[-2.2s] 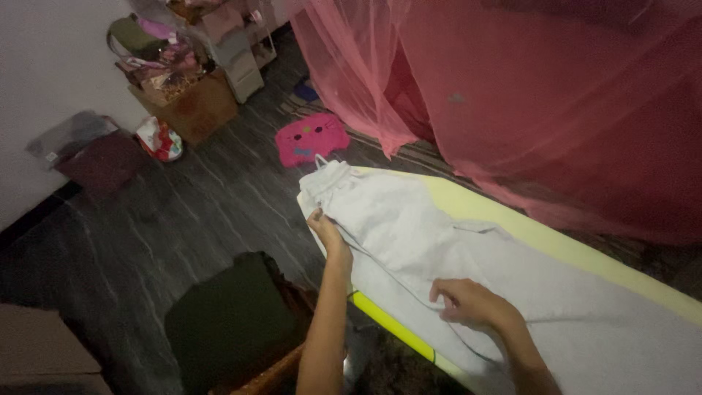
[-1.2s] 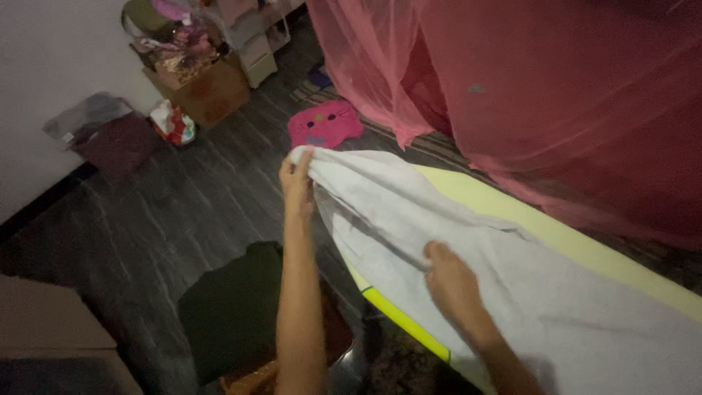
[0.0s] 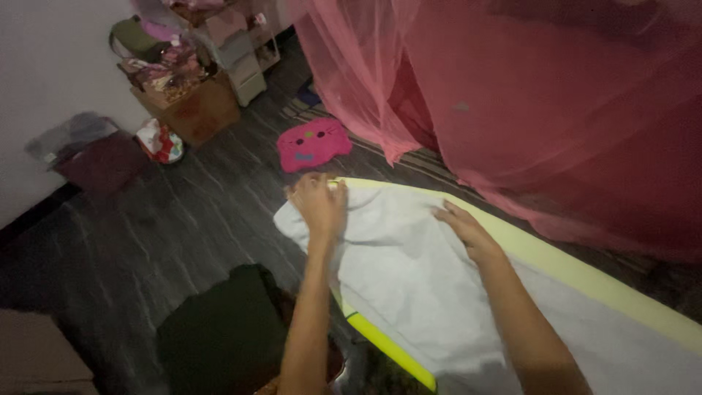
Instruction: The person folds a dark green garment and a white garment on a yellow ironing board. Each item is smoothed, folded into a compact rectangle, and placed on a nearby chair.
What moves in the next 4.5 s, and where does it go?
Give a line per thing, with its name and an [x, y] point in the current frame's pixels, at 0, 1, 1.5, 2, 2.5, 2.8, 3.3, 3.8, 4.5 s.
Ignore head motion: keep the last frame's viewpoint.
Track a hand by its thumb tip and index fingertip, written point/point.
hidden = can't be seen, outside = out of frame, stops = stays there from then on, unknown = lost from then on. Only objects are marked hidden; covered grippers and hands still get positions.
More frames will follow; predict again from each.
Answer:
white drawstring pants: [472, 291] [473, 280] [483, 286] [502, 312] [509, 324] [498, 314] [530, 315] [501, 306] [477, 291]
left hand: [342, 186]/[331, 180] [324, 212]/[279, 197] [313, 210]/[294, 184] [448, 273]/[445, 244] [521, 327]/[515, 284] [539, 314]/[529, 274] outside/[572, 385] [494, 272]/[522, 288] [456, 267]/[446, 245]
right hand: [437, 212]/[443, 204] [423, 266]/[432, 218] [436, 341]/[421, 317] [557, 319]/[573, 297] outside/[682, 392] outside outside [571, 354]/[579, 289] [533, 326]/[538, 307]

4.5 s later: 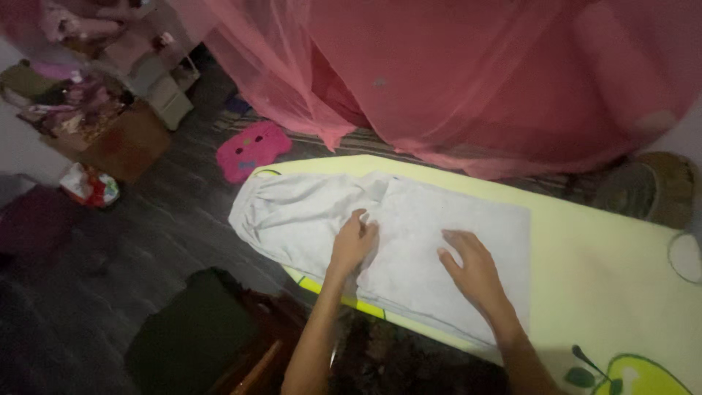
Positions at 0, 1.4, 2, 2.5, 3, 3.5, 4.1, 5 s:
white drawstring pants: [395, 241] [396, 245] [364, 237] [400, 242] [383, 238] [386, 239] [452, 230] [433, 258]
left hand: [375, 226]/[364, 211] [380, 220]/[370, 204] [270, 217]/[242, 205] [309, 238]/[276, 231] [282, 222]/[246, 196] [380, 288]/[372, 242] [315, 258]/[309, 234] [438, 306]/[444, 275]
right hand: [441, 254]/[443, 238] [484, 247]/[498, 221] [417, 247]/[432, 218] [494, 238]/[516, 210] [451, 232]/[473, 201] [465, 245]/[487, 218] [592, 230]/[575, 208] [510, 262]/[525, 241]

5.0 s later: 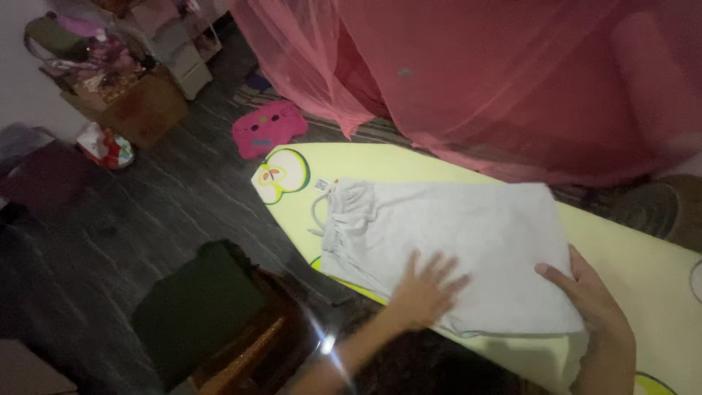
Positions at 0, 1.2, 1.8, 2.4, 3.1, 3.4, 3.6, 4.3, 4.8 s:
white drawstring pants: [452, 252] [383, 233] [409, 223] [405, 213] [160, 271] [164, 279] [168, 280] [163, 285] [126, 292]
left hand: [451, 300]/[462, 270] [356, 250]/[334, 228] [383, 254]/[347, 212] [364, 233]/[364, 218] [141, 309]/[127, 306] [138, 313]/[117, 320] [135, 314]/[114, 321] [148, 315]/[107, 331] [187, 289]/[178, 284]
right hand: [534, 265]/[550, 247] [398, 190]/[427, 158] [469, 228]/[482, 222] [469, 205]/[475, 215] [221, 252]/[225, 230] [228, 256]/[229, 237] [237, 266]/[242, 242] [226, 268]/[246, 243] [232, 260]/[227, 244]

